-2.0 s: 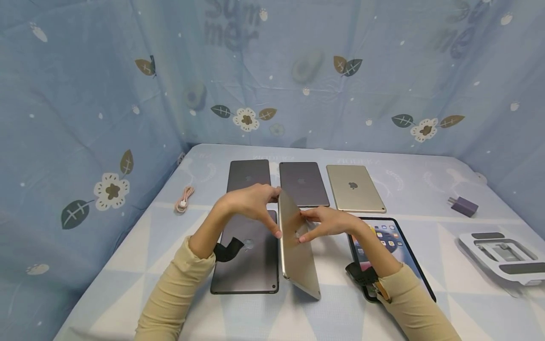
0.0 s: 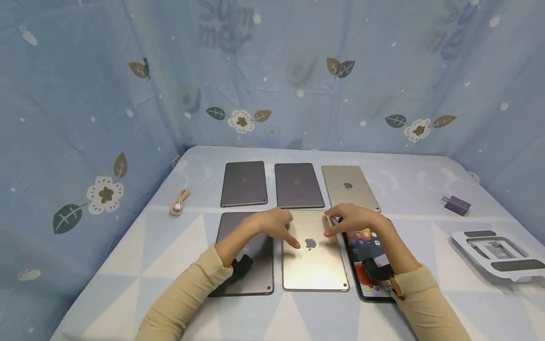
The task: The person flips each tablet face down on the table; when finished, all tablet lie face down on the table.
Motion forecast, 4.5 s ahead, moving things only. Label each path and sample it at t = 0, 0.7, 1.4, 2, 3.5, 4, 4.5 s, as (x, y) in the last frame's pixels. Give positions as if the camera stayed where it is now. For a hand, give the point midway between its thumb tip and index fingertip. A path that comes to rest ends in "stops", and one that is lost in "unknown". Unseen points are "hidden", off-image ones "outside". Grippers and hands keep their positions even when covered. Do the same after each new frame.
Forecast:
dark gray tablet with black bezel and lit screen: (381, 258) (381, 258) (379, 258) (384, 250) (395, 242) (386, 242) (375, 243)
left hand: (291, 239) (334, 251) (352, 256) (355, 251) (380, 242) (386, 213) (368, 206)
right hand: (322, 224) (363, 224) (383, 231) (397, 210) (394, 199) (384, 209) (373, 232)

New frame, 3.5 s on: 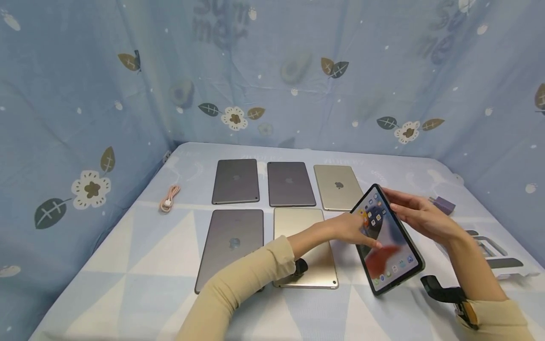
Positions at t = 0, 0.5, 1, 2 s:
dark gray tablet with black bezel and lit screen: (385, 240) (377, 240) (366, 241) (366, 248)
left hand: (370, 240) (377, 212) (360, 205) (342, 223)
right hand: (385, 199) (375, 208) (364, 231) (365, 234)

